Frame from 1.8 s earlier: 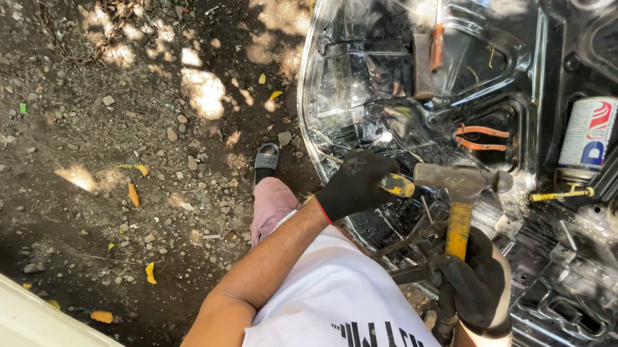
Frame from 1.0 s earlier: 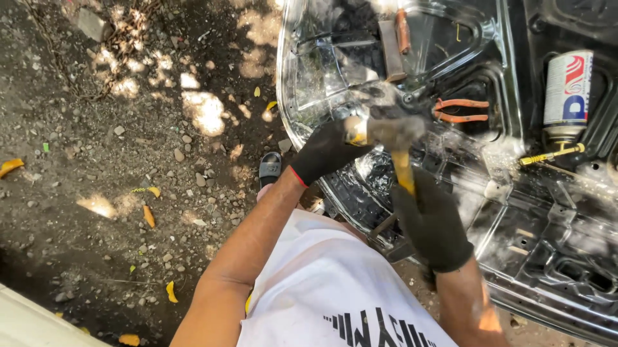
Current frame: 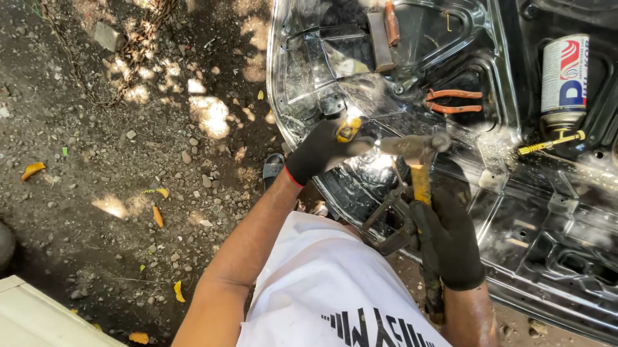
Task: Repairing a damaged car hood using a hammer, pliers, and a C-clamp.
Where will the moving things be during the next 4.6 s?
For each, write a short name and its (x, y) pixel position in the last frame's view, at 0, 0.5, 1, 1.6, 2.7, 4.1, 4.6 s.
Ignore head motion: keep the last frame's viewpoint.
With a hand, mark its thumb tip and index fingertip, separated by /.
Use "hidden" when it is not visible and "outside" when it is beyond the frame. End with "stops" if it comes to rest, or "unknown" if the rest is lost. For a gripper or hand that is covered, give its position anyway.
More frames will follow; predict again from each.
ball-peen hammer with yellow and black handle: (421, 188) (427, 197) (491, 222) (435, 218) (461, 200) (406, 139) (375, 147)
yellow-handled screwdriver: (347, 131) (360, 143) (377, 175) (378, 179) (307, 164) (314, 189) (315, 186)
left hand: (369, 151)/(367, 139) (378, 162)/(371, 147) (381, 188)/(383, 172) (382, 177)/(383, 171) (335, 167)/(326, 161) (338, 197)/(341, 189) (337, 189)/(338, 186)
right hand: (418, 206)/(409, 193) (428, 219)/(426, 200) (471, 237)/(463, 215) (428, 235)/(423, 229) (450, 212)/(467, 200) (413, 151)/(407, 133) (384, 155)/(371, 144)

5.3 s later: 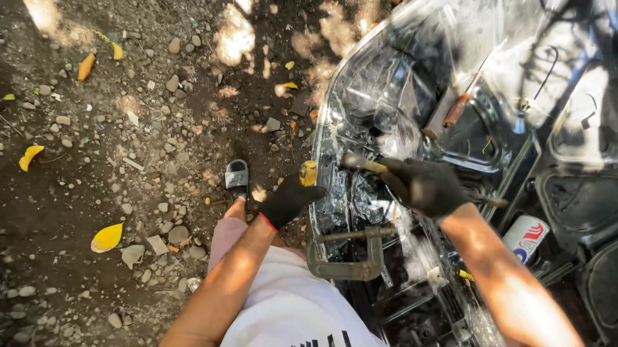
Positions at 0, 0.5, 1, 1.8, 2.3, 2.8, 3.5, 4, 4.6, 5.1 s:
ball-peen hammer with yellow and black handle: (384, 172) (394, 139) (382, 147) (392, 122) (403, 124) (401, 102) (415, 121) (399, 122) (415, 116) (387, 144)
yellow-handled screwdriver: (308, 174) (309, 174) (310, 172) (316, 146) (315, 149) (315, 133) (314, 143) (312, 145) (313, 142) (300, 144)
left hand: (324, 191)/(317, 191) (325, 191)/(322, 182) (324, 188)/(318, 188) (329, 160)/(324, 152) (328, 154)/(323, 150) (327, 155)/(323, 141) (328, 157)/(323, 150) (327, 157)/(323, 153) (329, 155)/(323, 152) (316, 158)/(317, 154)
right hand: (387, 178)/(381, 172) (395, 148)/(384, 135) (383, 156)/(385, 149) (396, 148)/(393, 130) (402, 133)/(397, 135) (393, 132)/(396, 126) (401, 129)/(396, 128) (383, 138)/(385, 137) (402, 138)/(399, 132) (384, 155)/(391, 151)

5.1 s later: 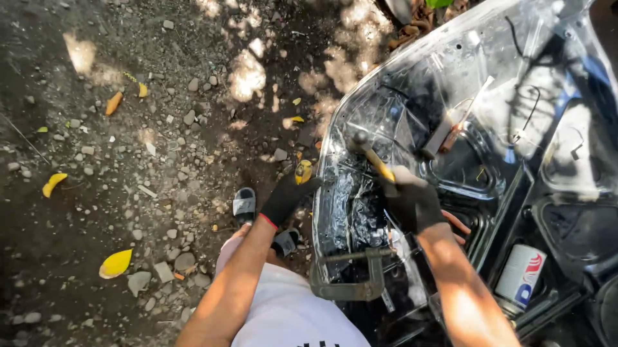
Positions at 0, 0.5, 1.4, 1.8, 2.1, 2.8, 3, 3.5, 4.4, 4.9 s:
ball-peen hammer with yellow and black handle: (383, 171) (422, 221) (450, 202) (438, 186) stops
yellow-handled screwdriver: (303, 173) (382, 266) (374, 249) (354, 253) (280, 247) (380, 229) (392, 225) (321, 153) (408, 176) (414, 161)
bent metal pry tool with orange-brown handle: (457, 129) (457, 129) (457, 129) (457, 129) (457, 129) (457, 129) (457, 129) (455, 128) (353, 229) (263, 185)
left hand: (318, 185)/(319, 182) (380, 256)/(384, 246) (379, 250)/(402, 229) (360, 264)/(367, 246) (286, 252)/(285, 231) (387, 219)/(384, 218) (391, 225)/(387, 216) (329, 155)/(336, 141) (424, 170)/(438, 174) (317, 156)/(306, 152)
right hand: (380, 181)/(387, 177) (419, 235)/(430, 219) (455, 253)/(463, 242) (454, 194)/(456, 190) (454, 128)/(463, 135) (405, 199)/(406, 182) (437, 190)/(441, 179) (448, 130)/(452, 137) (343, 235)/(335, 228) (258, 188)/(251, 178)

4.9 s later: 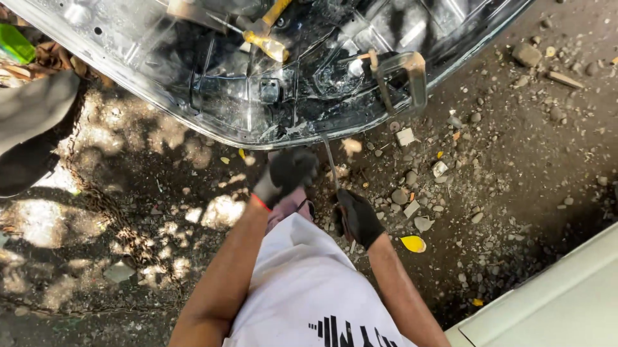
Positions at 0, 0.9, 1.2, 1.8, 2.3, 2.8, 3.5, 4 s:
bent metal pry tool with orange-brown handle: (337, 189) (328, 200) (326, 197) (322, 191) (315, 188) (311, 187) (295, 170) (317, 137)
left hand: (300, 157)/(301, 169) (324, 153)/(330, 156) (322, 151)/(332, 154) (322, 151)/(332, 159) (321, 151)/(331, 162) (318, 152)/(326, 163) (309, 161)/(306, 132) (298, 153)/(296, 138)
right hand: (342, 192)/(335, 201) (332, 198)/(321, 213) (332, 197)/(321, 207) (330, 196)/(318, 200) (324, 196)/(311, 200) (310, 199)/(304, 208) (292, 221)/(295, 180) (306, 151)/(307, 152)

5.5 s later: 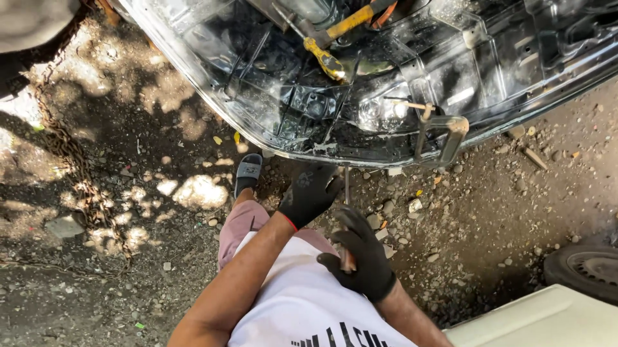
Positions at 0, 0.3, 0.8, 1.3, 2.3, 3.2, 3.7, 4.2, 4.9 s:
bent metal pry tool with orange-brown handle: (347, 212) (352, 223) (334, 224) (325, 245) (324, 211) (298, 219) (304, 220) (317, 205) (309, 168)
left hand: (341, 180)/(337, 173) (355, 186)/(354, 195) (341, 186)/(345, 196) (332, 193)/(339, 203) (332, 186)/(330, 192) (322, 183)/(321, 200) (325, 185)/(324, 204) (320, 172)/(310, 133) (307, 148)/(314, 121)
right hand: (319, 258)/(334, 237) (333, 268)/(346, 242) (315, 268)/(325, 244) (300, 259)/(315, 239) (325, 225)/(329, 205) (265, 290)/(276, 251) (306, 274)/(307, 239) (286, 229)/(300, 227) (287, 154)/(301, 163)

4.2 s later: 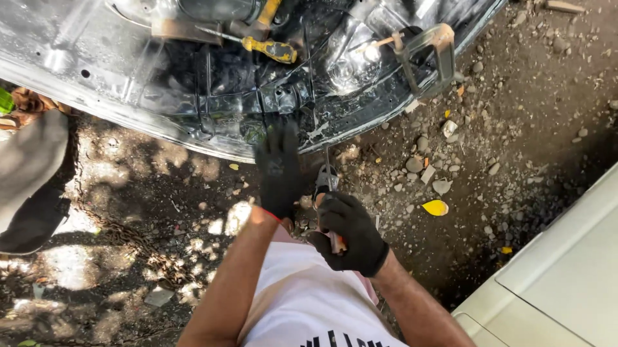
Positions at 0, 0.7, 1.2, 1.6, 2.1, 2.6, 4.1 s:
bent metal pry tool with orange-brown handle: (329, 200) (301, 171) (303, 137) (305, 73) (335, 181) (348, 195) (393, 174)
left hand: (324, 162)/(296, 130) (304, 144)/(296, 116) (306, 147)/(297, 119) (292, 141)/(294, 119) (310, 152)/(299, 118) (302, 153)/(298, 122) (343, 166)/(327, 139)
right hand: (311, 236)/(322, 229) (274, 169)/(292, 170) (279, 151)/(289, 142) (273, 71)/(292, 91) (313, 193)/(318, 181) (333, 231)/(340, 206) (380, 198)/(377, 193)

